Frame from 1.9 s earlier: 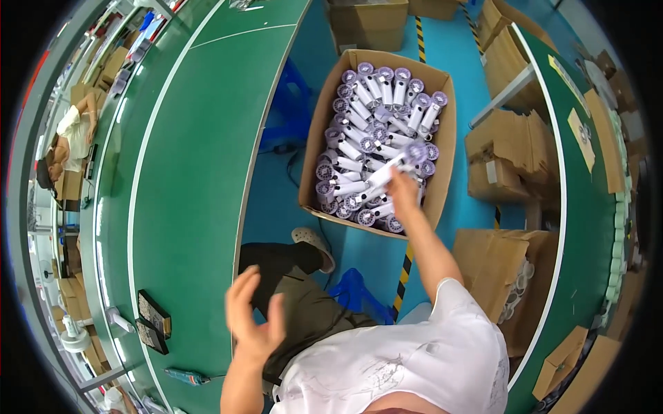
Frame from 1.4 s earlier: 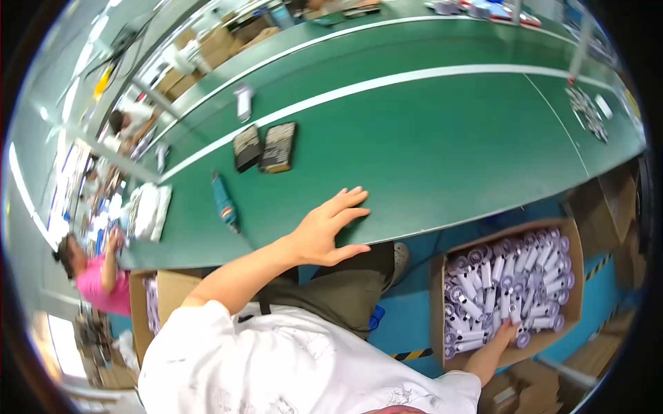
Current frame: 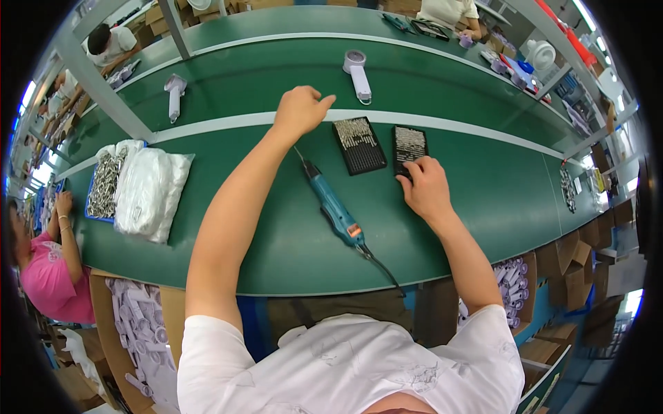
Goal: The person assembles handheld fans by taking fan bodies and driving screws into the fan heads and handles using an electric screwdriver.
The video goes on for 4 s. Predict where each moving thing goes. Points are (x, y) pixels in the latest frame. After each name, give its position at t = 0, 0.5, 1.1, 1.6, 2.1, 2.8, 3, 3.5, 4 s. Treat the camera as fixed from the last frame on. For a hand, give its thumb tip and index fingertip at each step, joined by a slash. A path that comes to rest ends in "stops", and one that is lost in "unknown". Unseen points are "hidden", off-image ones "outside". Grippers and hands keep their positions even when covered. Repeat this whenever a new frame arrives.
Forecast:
white and purple handheld fan: (357, 75) (368, 77) (250, 115) (228, 166) stops
black tray of screws: (358, 145) (356, 140) (363, 159) (359, 155) (358, 157) stops
left hand: (335, 99)/(317, 103) (379, 86)/(365, 88) (257, 127)/(246, 133) (240, 180)/(212, 178) (301, 144)/(292, 153) (306, 158)/(296, 167) stops
right hand: (399, 179)/(405, 165) (343, 158)/(377, 133) (356, 178)/(383, 147) (355, 174)/(381, 142) (355, 178)/(379, 144) (354, 182)/(377, 148) stops

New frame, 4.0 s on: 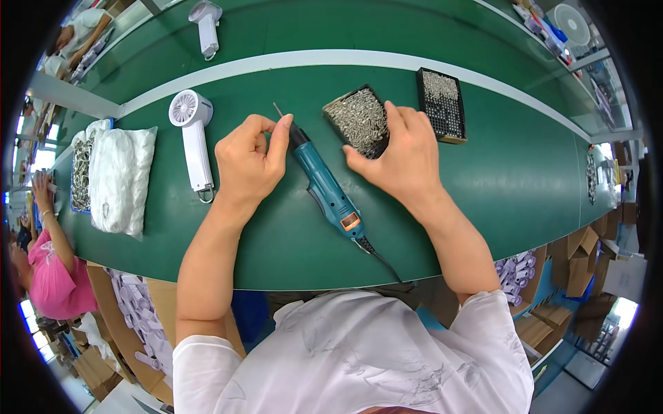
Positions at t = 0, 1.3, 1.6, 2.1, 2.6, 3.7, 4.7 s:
left hand: (287, 122)/(272, 135) (283, 120)/(270, 135) (282, 120)/(269, 133) (283, 119)/(270, 134) (286, 120)/(272, 135) (302, 80)/(295, 81) (319, 89)/(313, 87)

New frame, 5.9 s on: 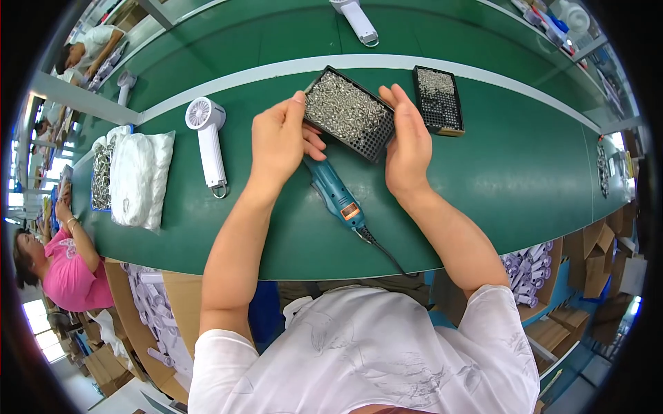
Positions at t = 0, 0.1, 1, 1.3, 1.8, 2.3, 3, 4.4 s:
black tray of screws: (349, 113) (359, 118) (367, 122) (368, 121) (368, 119) (367, 125) (367, 121) (365, 126)
left hand: (302, 92)/(319, 116) (315, 97)/(329, 117) (324, 104)/(335, 105) (325, 105)/(337, 105) (326, 104)/(337, 107) (327, 106)/(339, 103) (332, 112)/(338, 109) (343, 103)/(333, 107)
right hand: (401, 108)/(392, 88) (425, 102)/(396, 92) (430, 101)/(395, 96) (430, 99)/(395, 96) (426, 99)/(393, 95) (420, 99)/(390, 97) (419, 97)/(390, 96) (394, 116)/(390, 98)

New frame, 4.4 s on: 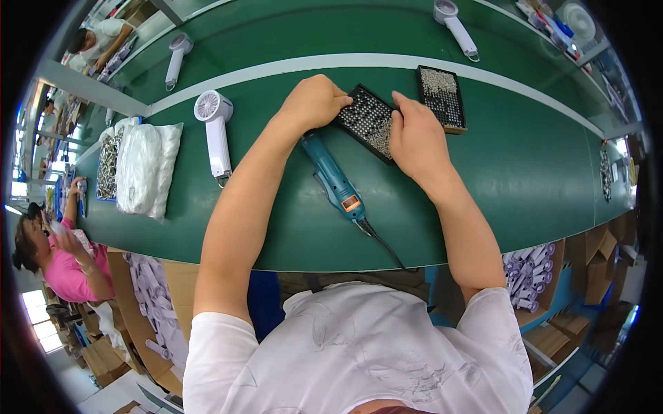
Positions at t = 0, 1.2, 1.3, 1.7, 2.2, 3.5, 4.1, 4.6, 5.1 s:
black tray of screws: (369, 123) (370, 126) (371, 126) (373, 125) (371, 127) (371, 116) (383, 116) stops
teal electric screwdriver: (333, 176) (333, 176) (333, 176) (333, 176) (333, 176) (333, 176) (333, 176) (326, 174) (527, 115)
left hand: (349, 100)/(339, 104) (338, 103)/(343, 107) (339, 103)/(345, 106) (342, 103)/(346, 103) (342, 102)/(344, 105) (334, 108)/(322, 108) (353, 144)/(345, 146) (274, 102)/(268, 104) (330, 145)/(303, 120)
right hand: (397, 114)/(394, 95) (367, 118)/(345, 96) (357, 122)/(347, 107) (357, 117)/(356, 111) (355, 111)/(356, 108) (404, 132)/(420, 132) (416, 122)/(413, 109) (331, 185)/(303, 173) (526, 105)/(519, 59)

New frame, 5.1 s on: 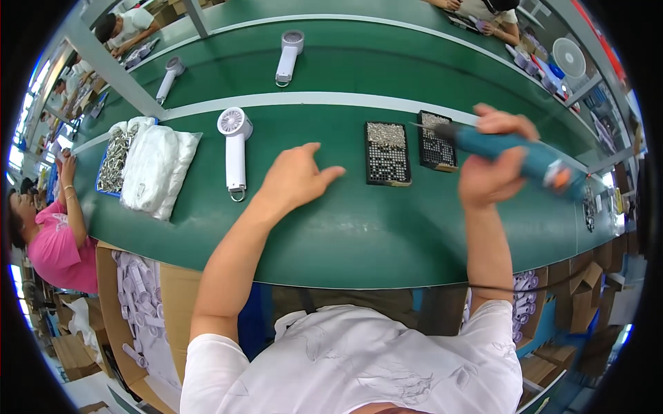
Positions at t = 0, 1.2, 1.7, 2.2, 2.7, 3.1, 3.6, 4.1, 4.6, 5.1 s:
white and purple handheld fan: (288, 57) (326, 58) (342, 131) (347, 138) (346, 136) (339, 140) stops
teal electric screwdriver: (508, 154) (489, 119) (457, 127) (452, 127) (450, 126) (446, 126) (462, 143) (447, 159) (439, 159) (435, 153)
left hand: (338, 176)/(315, 151) (321, 62)/(320, 70) (336, 142)/(348, 150) (352, 152)/(355, 160) (354, 152)/(357, 157) (353, 157)/(354, 165) (360, 162)/(360, 169) (362, 164)/(362, 171) stops
right hand: (507, 146)/(504, 109) (472, 97)/(458, 98) (432, 110)/(422, 117) (432, 109)/(418, 114) (422, 111)/(413, 120) (414, 113)/(411, 117) (459, 117)/(429, 114) (437, 139)/(411, 137) (406, 140)/(399, 143) (395, 140)/(389, 149)

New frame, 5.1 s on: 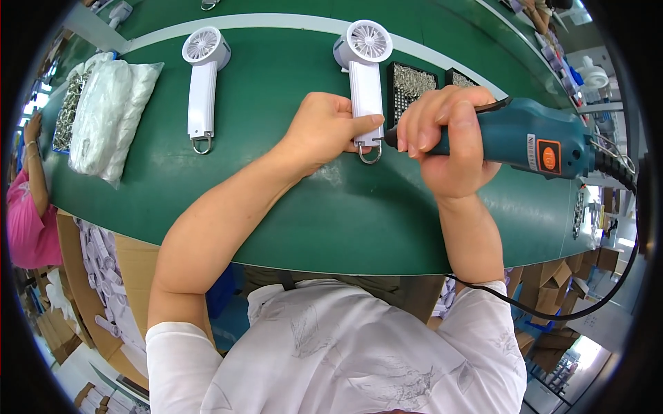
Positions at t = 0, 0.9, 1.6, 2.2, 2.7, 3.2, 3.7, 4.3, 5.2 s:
white and purple handheld fan: (366, 85) (328, 145) (335, 156) (356, 161) (357, 161) (358, 161) (359, 165) stops
teal electric screwdriver: (497, 137) (394, 100) (441, 77) (506, 106) (504, 107) (504, 109) (509, 108) (506, 108) (419, 59)
left hand: (379, 119)/(372, 129) (313, 184)/(299, 159) (343, 139)/(351, 86) (363, 144)/(365, 93) (362, 143)/(367, 94) (364, 144)/(366, 93) (364, 148)/(368, 99) (371, 153)/(370, 107) (366, 147)/(367, 106)
right hand: (458, 104)/(444, 113) (368, 103)/(370, 94) (411, 70)/(405, 83) (480, 74)/(464, 73) (479, 76)/(463, 76) (473, 78)/(466, 83) (489, 74)/(479, 75) (489, 61)/(466, 59) (342, 59)/(353, 76)

